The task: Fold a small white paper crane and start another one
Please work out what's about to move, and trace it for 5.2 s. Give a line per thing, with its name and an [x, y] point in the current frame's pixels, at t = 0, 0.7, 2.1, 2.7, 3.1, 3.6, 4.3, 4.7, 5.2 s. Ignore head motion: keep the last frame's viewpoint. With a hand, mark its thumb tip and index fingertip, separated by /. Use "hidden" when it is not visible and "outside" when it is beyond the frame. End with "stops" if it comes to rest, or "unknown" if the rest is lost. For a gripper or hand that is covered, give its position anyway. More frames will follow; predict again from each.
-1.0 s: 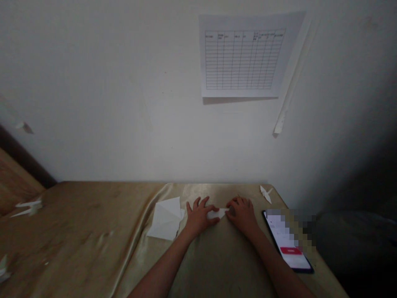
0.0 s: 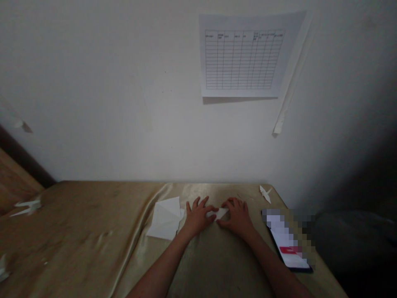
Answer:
right hand: [220, 221]/[223, 207] [227, 212]/[224, 207] [227, 213]/[224, 207] [230, 210]/[224, 207] [232, 209]/[225, 206] [230, 210]/[225, 207] [221, 218]/[222, 207] [220, 219]/[223, 207] [227, 212]/[224, 207]

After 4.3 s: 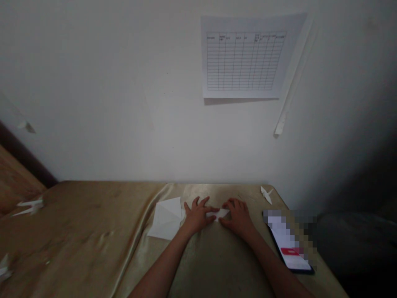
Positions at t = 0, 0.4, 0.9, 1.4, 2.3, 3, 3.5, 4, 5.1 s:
left hand: [215, 219]/[217, 211] [215, 219]/[217, 211] [215, 220]/[218, 210] [216, 225]/[218, 209] [213, 207]/[212, 208] [211, 214]/[217, 203] [216, 218]/[219, 213] [214, 220]/[215, 212] [212, 214]/[213, 208]
right hand: [222, 219]/[223, 207] [221, 219]/[224, 208] [228, 213]/[225, 207] [233, 211]/[226, 207] [227, 208]/[225, 209] [227, 212]/[224, 209] stops

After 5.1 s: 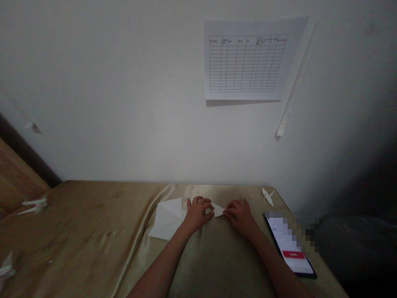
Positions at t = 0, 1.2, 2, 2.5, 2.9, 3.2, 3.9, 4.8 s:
left hand: [213, 215]/[214, 209] [217, 223]/[215, 213] [220, 223]/[215, 212] [220, 223]/[219, 213] [219, 224]/[218, 212] [219, 225]/[219, 212] [220, 224]/[219, 213] [217, 221]/[218, 213]
right hand: [226, 214]/[223, 214] [226, 209]/[225, 210] stops

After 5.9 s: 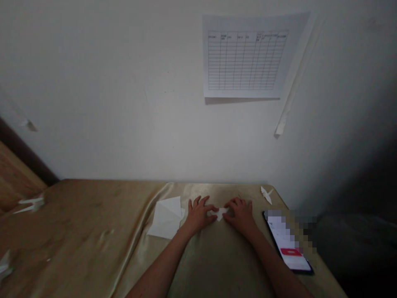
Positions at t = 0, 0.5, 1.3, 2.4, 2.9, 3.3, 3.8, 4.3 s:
left hand: [215, 219]/[217, 211] [215, 220]/[217, 211] [215, 219]/[217, 210] [207, 209]/[208, 207] [215, 218]/[210, 207] [216, 220]/[210, 204] [212, 218]/[211, 206] [212, 214]/[213, 209]
right hand: [225, 214]/[225, 207] [220, 219]/[224, 207] [231, 208]/[227, 206] [229, 210]/[223, 208] [223, 217]/[223, 208] [221, 220]/[223, 208] [224, 216]/[221, 206] [225, 212]/[224, 211]

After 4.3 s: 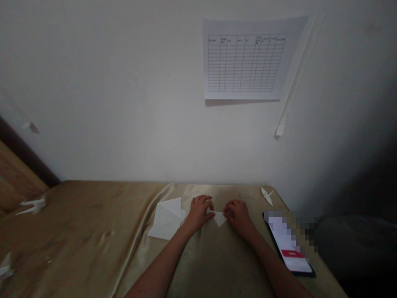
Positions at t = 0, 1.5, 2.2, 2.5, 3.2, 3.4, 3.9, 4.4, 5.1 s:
left hand: [213, 215]/[213, 211] [219, 214]/[218, 209] [218, 216]/[218, 204] [219, 216]/[219, 204] [219, 218]/[221, 207] [219, 219]/[221, 208] [217, 220]/[223, 212] [219, 225]/[226, 217] [224, 225]/[222, 216]

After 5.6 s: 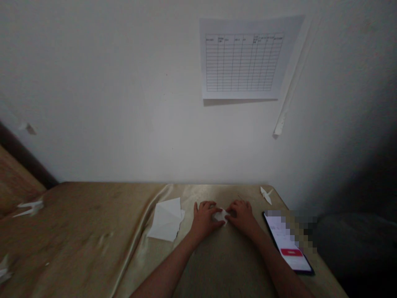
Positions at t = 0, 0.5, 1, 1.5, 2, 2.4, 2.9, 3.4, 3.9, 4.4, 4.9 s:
left hand: [224, 225]/[223, 212] [222, 221]/[222, 211] [222, 221]/[221, 208] [221, 221]/[221, 210] [215, 222]/[216, 219] [217, 219]/[215, 217] [219, 220]/[221, 211] [219, 220]/[220, 211] [219, 220]/[221, 209] [218, 221]/[220, 211] [215, 222]/[216, 220]

